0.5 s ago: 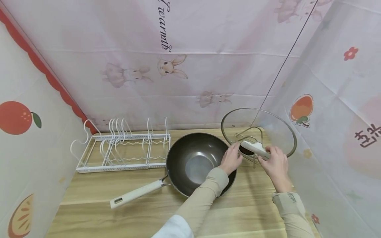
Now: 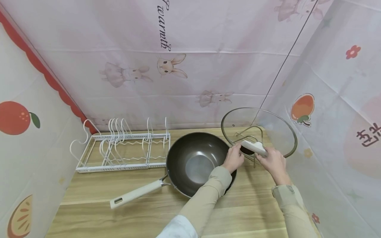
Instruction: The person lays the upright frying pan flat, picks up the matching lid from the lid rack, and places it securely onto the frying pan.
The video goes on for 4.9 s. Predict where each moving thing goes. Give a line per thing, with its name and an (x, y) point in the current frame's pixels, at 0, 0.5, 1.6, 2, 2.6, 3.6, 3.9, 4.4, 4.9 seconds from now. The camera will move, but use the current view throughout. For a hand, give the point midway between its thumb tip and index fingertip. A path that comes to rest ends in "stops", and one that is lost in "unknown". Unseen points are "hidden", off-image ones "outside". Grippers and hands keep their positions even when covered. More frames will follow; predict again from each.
glass lid with white handle: (259, 134) (260, 134) (268, 128) (271, 125) (278, 121) (290, 121) (291, 122) (284, 127) (274, 131)
left hand: (239, 148) (239, 149) (240, 147) (240, 148) (241, 147) (225, 160) (213, 165) (187, 177) (155, 182)
right hand: (257, 152) (256, 151) (262, 150) (264, 148) (270, 145) (278, 149) (276, 150) (271, 158) (263, 165)

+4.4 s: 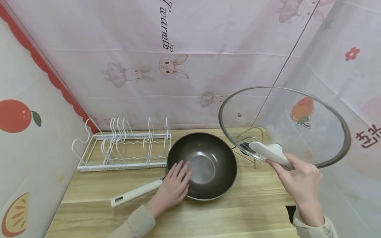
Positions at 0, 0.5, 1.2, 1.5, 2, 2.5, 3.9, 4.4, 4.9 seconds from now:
glass lid with white handle: (284, 128) (274, 131) (251, 135) (242, 135) (225, 138) (212, 147) (203, 163) (202, 167) (202, 167)
left hand: (188, 177) (156, 181) (146, 188) (146, 186) stops
right hand: (271, 158) (263, 164) (249, 171) (243, 169) (233, 164) (222, 160) (211, 167) (209, 169) (208, 168)

